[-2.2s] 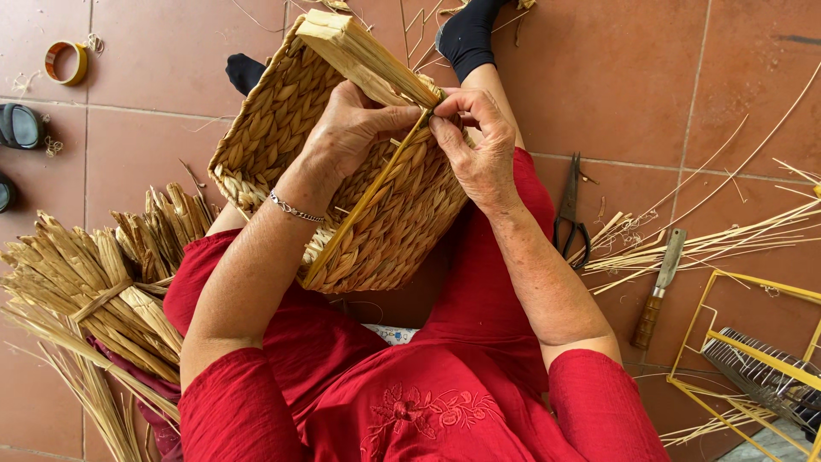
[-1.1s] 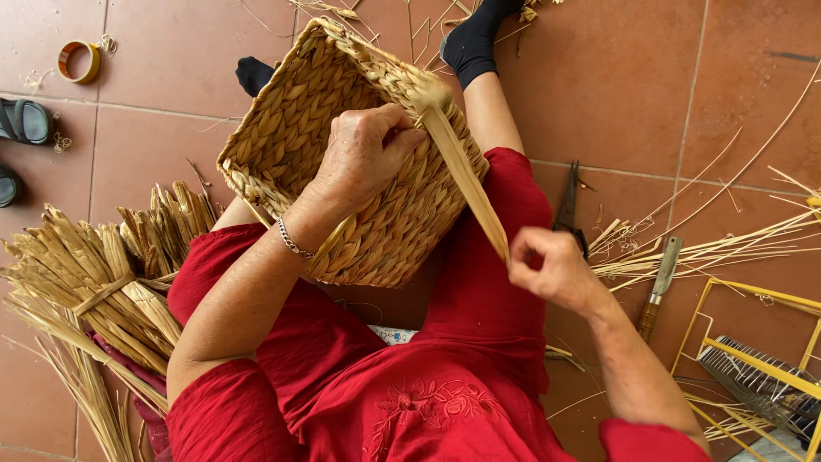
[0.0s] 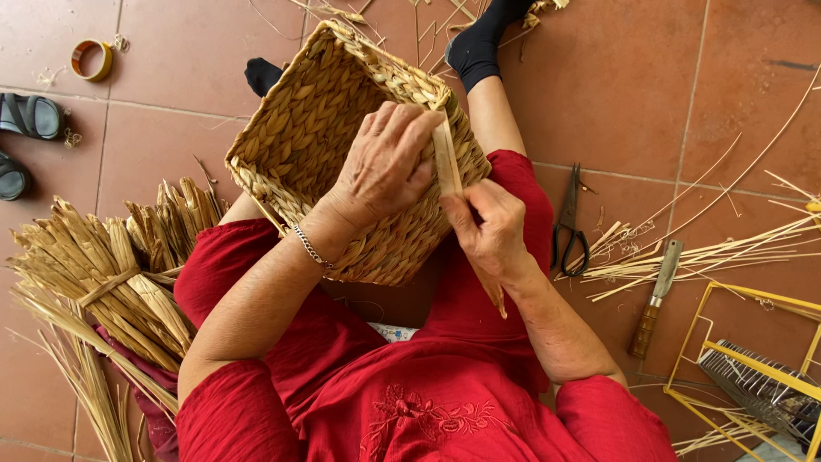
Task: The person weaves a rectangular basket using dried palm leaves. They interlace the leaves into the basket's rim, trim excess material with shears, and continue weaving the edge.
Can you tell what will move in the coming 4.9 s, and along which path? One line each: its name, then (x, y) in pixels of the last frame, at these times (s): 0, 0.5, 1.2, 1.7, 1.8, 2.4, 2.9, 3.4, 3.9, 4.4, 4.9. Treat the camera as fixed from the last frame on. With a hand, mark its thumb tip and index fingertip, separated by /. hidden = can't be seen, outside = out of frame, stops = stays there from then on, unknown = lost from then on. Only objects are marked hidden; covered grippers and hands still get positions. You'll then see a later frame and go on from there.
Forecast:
dried palm leaf strip: (459, 205) (297, 77) (341, 83) (368, 72) (372, 74) (387, 67) (422, 120) (444, 216) (435, 224) (429, 232) (323, 81)
left hand: (428, 145)/(428, 114) (320, 70)/(332, 67) (276, 54)/(275, 67) (409, 117)/(411, 101) (414, 121)/(414, 102) (423, 122)/(426, 99) (418, 143)/(406, 138) (421, 136)/(403, 136) (409, 142)/(397, 145) (408, 162)/(400, 153) (328, 79)/(350, 78)
right hand: (439, 198)/(458, 208) (435, 122)/(448, 78) (432, 132)/(449, 82) (433, 135)/(456, 82) (433, 135)/(461, 85) (429, 141)/(438, 126) (458, 202)/(458, 202) (469, 323)/(474, 316) (428, 199)/(430, 212) (419, 218)/(430, 227) (421, 145)/(461, 83)

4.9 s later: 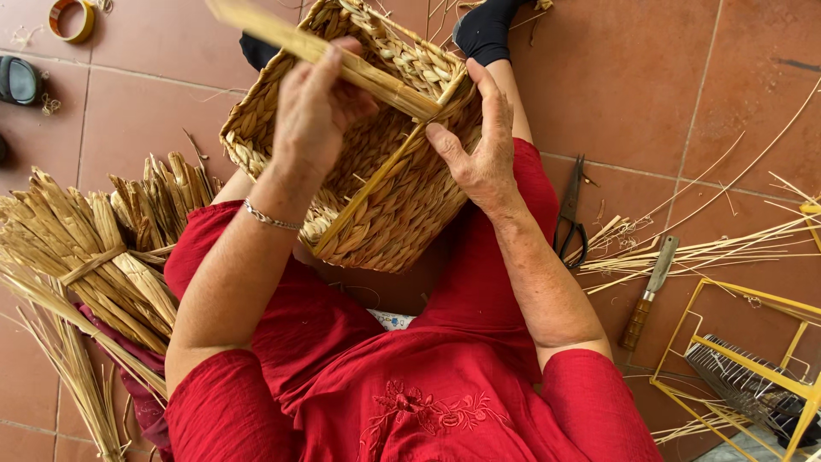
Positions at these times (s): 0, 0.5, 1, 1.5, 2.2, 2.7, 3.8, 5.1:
dried palm leaf strip: (327, 55) (340, 69) (382, 76) (395, 75) (425, 120) (428, 203) (425, 228) (357, 98)
left hand: (333, 54)/(355, 54) (316, 80)/(291, 42) (385, 97)/(395, 94) (420, 126)/(418, 98) (405, 150)/(367, 66) (409, 149)/(414, 109) (399, 168)/(405, 116) (322, 85)/(351, 100)
right hand: (428, 130)/(473, 65) (432, 142)/(475, 67) (430, 141)/(479, 68) (425, 141)/(438, 131) (442, 212)/(449, 214) (445, 300)/(449, 296) (410, 224)/(432, 232) (416, 147)/(475, 83)

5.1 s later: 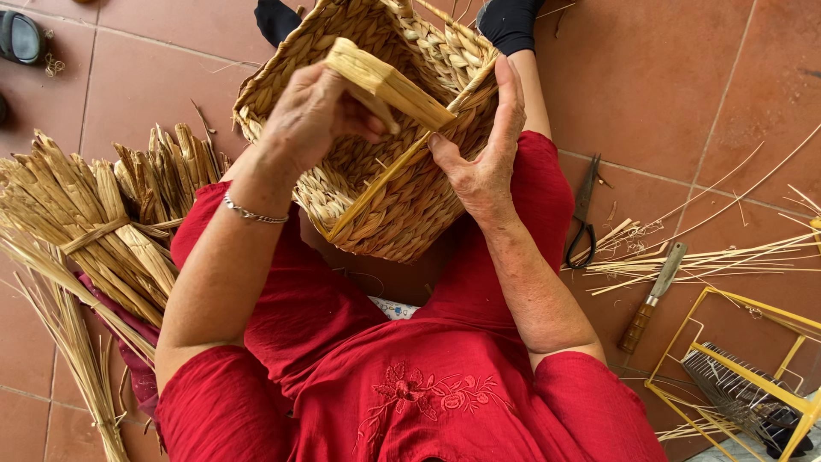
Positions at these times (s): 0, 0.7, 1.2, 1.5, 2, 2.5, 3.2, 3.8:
dried palm leaf strip: (378, 80) (404, 92) (415, 112) (421, 127) (436, 211) (433, 208) (402, 234) (343, 109)
left hand: (344, 64)/(371, 82) (423, 132)/(427, 107) (406, 136)/(401, 125) (407, 178)/(396, 146) (401, 169)/(412, 129) (410, 158)/(399, 148) (414, 162)/(414, 143) (334, 95)/(263, 45)
right hand: (434, 136)/(503, 72) (432, 141)/(445, 135) (445, 162)/(450, 167) (449, 208)/(456, 207) (449, 294)/(454, 292) (424, 206)/(428, 219) (419, 214)/(432, 208) (432, 165)/(417, 147)

